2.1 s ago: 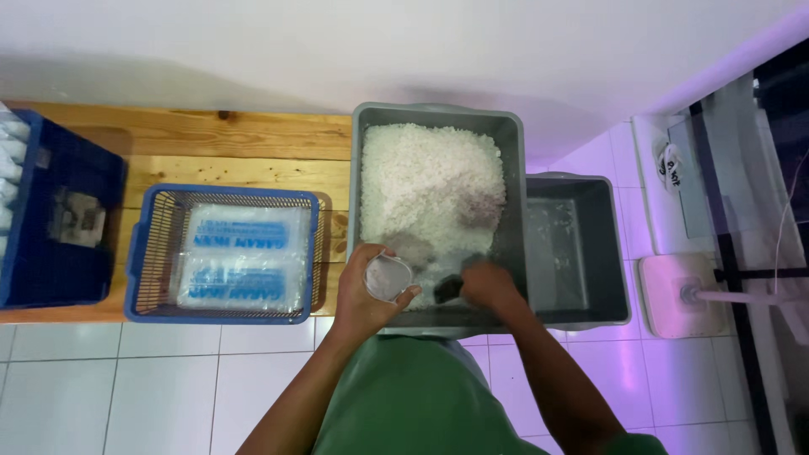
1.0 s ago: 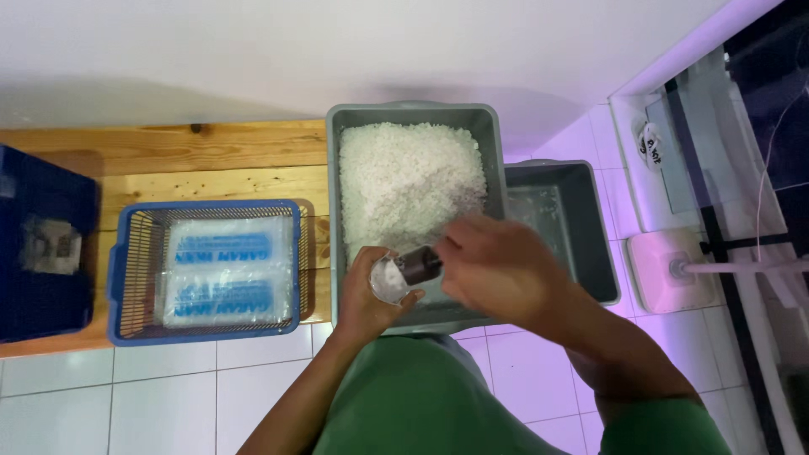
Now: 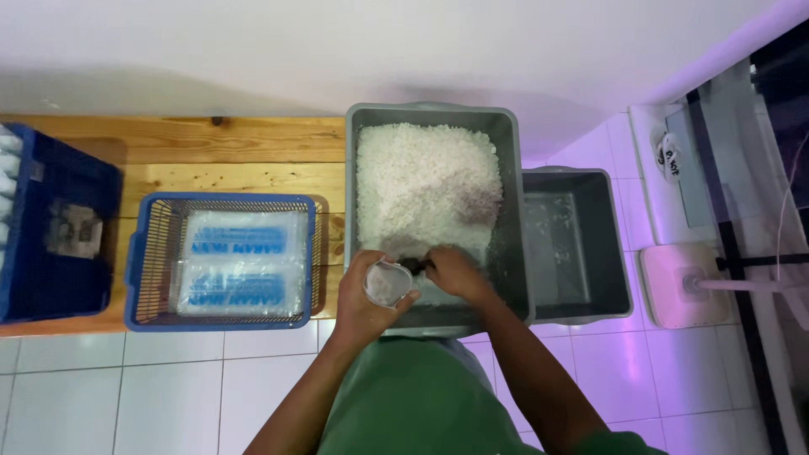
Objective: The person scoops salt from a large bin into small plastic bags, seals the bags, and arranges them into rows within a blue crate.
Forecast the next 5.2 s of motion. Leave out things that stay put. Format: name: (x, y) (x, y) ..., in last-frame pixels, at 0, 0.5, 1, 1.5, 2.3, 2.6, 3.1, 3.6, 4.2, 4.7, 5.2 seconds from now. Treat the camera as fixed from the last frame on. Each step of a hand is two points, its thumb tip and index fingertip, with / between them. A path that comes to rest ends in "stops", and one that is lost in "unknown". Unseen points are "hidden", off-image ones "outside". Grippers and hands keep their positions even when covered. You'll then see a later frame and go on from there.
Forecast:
small black scoop: (415, 265) (483, 250) (422, 272) (461, 262) (479, 258) (443, 271) (458, 251) (412, 265) (479, 254) (428, 275) (457, 270)
right hand: (425, 265)/(427, 264) (512, 248)/(506, 237) (452, 283)/(462, 278) (474, 266)/(482, 262) (503, 260)/(500, 246) (464, 277)/(486, 272) (485, 257)/(497, 252) (420, 270)/(423, 263) (505, 254)/(501, 242) (463, 283)/(467, 282) (471, 272)/(475, 267)

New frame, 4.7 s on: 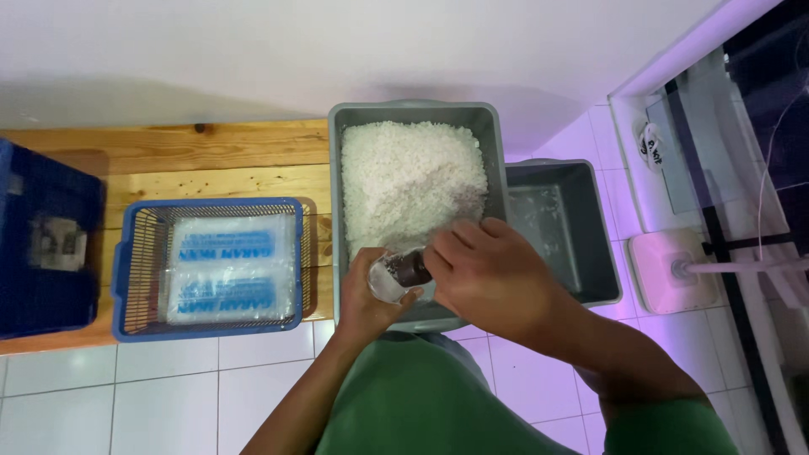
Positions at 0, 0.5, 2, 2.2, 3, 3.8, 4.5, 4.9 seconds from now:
small black scoop: (412, 267) (446, 265) (425, 261) (447, 236) (422, 263) (409, 267) (432, 271) (440, 273)
left hand: (418, 291)/(388, 254) (408, 289)/(375, 256) (414, 292)/(383, 258) (410, 290)/(378, 258) (406, 288)/(377, 256) (410, 288)/(384, 252) (403, 283)/(370, 251) (405, 286)/(374, 254)
right hand: (446, 272)/(451, 271) (460, 266)/(464, 260) (450, 266)/(463, 261) (469, 240)/(476, 229) (437, 260)/(435, 254) (443, 275)/(450, 268) (403, 292)/(408, 290) (459, 268)/(454, 260)

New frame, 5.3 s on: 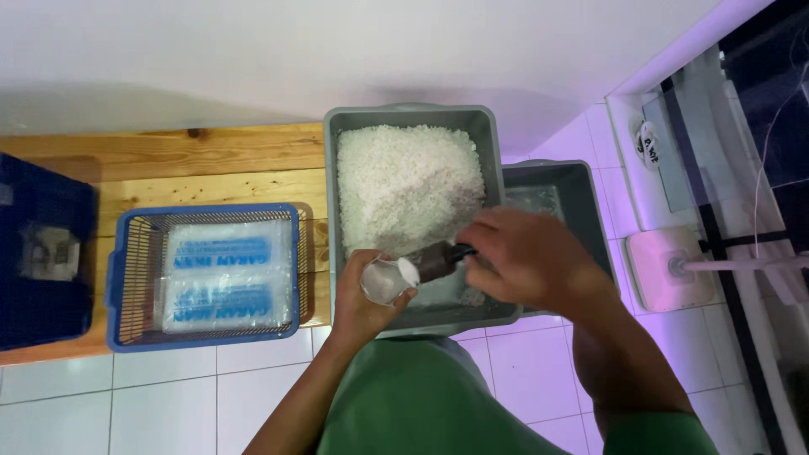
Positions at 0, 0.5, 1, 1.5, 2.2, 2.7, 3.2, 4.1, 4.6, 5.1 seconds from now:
small black scoop: (437, 260) (444, 240) (395, 270) (437, 258) (410, 279) (430, 276) (416, 277) (423, 267) (406, 285) (424, 278)
clear plastic salt bag with blue print: (384, 281) (374, 283) (368, 288) (373, 290) (379, 290) (372, 291) (374, 293) (382, 285) (367, 281) (371, 285)
left hand: (413, 291)/(383, 259) (403, 291)/(371, 260) (399, 296)/(364, 264) (403, 299)/(372, 267) (409, 298)/(380, 265) (404, 297)/(370, 267) (402, 301)/(372, 270) (410, 295)/(379, 263) (398, 289)/(366, 260) (400, 292)/(367, 261)
right hand: (462, 264)/(469, 249) (469, 243)/(481, 238) (394, 276)/(397, 271) (460, 254)/(452, 245) (446, 279)/(447, 275) (444, 274)/(446, 269) (432, 273)/(428, 265) (457, 274)/(459, 266) (412, 287)/(414, 281) (441, 276)/(437, 270)

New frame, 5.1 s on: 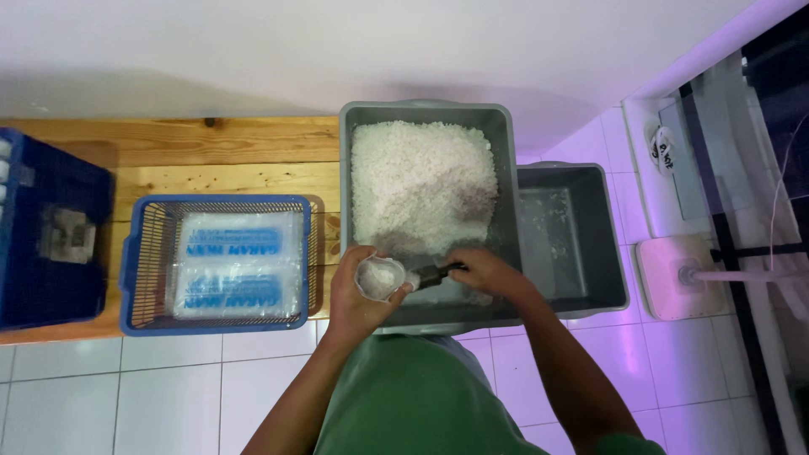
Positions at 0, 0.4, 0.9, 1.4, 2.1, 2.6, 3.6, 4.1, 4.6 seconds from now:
small black scoop: (432, 274) (461, 253) (445, 257) (413, 267) (461, 250) (421, 275) (422, 260) (462, 254) (432, 266)
left hand: (409, 287)/(377, 254) (420, 290)/(391, 258) (414, 291)/(385, 258) (404, 290)/(375, 261) (411, 294)/(384, 261) (416, 291)/(391, 257) (406, 296)/(384, 265) stops
right hand: (449, 273)/(445, 267) (488, 252)/(494, 243) (469, 264)/(484, 257) (422, 268)/(425, 260) (485, 246)/(479, 234) (455, 280)/(460, 279) (433, 261)/(434, 254) (483, 252)/(486, 241) (466, 270)/(471, 265)

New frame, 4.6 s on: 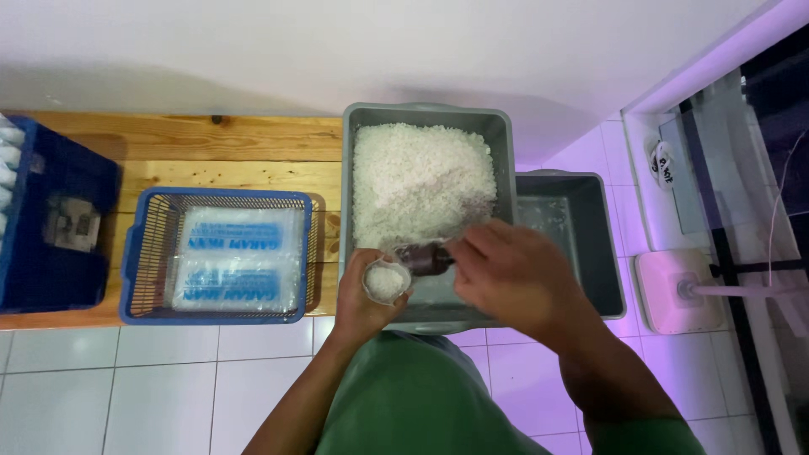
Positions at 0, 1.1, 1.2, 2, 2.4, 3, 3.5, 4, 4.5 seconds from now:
small black scoop: (429, 258) (442, 255) (457, 244) (462, 233) (460, 256) (488, 244) stops
clear plastic salt bag with blue print: (386, 281) (380, 285) (384, 285) (381, 280) (383, 279) (401, 264) (428, 267) (423, 254) (428, 269)
left hand: (404, 293)/(384, 261) (404, 293)/(379, 263) (407, 293)/(384, 263) (405, 290)/(381, 261) (406, 286)/(383, 259) (429, 269)/(393, 239) (392, 247)/(390, 228) (430, 263)/(427, 238) (434, 294)/(431, 255)
right hand: (462, 265)/(468, 261) (461, 252)/(458, 242) (482, 238)/(477, 227) (487, 240)/(490, 232) (472, 269)/(475, 266) (384, 308)/(387, 265) (421, 293)/(421, 261) (414, 289)/(407, 259) (462, 242)/(452, 232)

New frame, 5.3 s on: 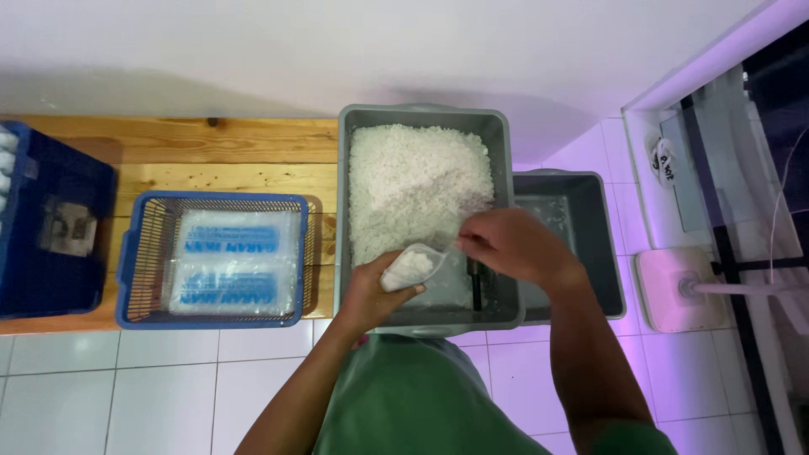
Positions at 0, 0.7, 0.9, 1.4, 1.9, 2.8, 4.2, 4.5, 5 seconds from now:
clear plastic salt bag with blue print: (412, 268) (409, 277) (400, 272) (387, 273) (393, 277) (336, 279) (24, 341) outside outside
left hand: (421, 290)/(413, 255) (417, 289)/(407, 257) (399, 279)/(397, 261) (377, 264)/(381, 263) (374, 261)/(375, 263) (313, 277)/(317, 284) outside outside outside
right hand: (460, 238)/(458, 240) (422, 273)/(418, 268) (419, 273)/(417, 265) (414, 266)/(409, 262) (421, 265)/(428, 266) (353, 265)/(354, 271) (57, 322)/(45, 334) outside outside

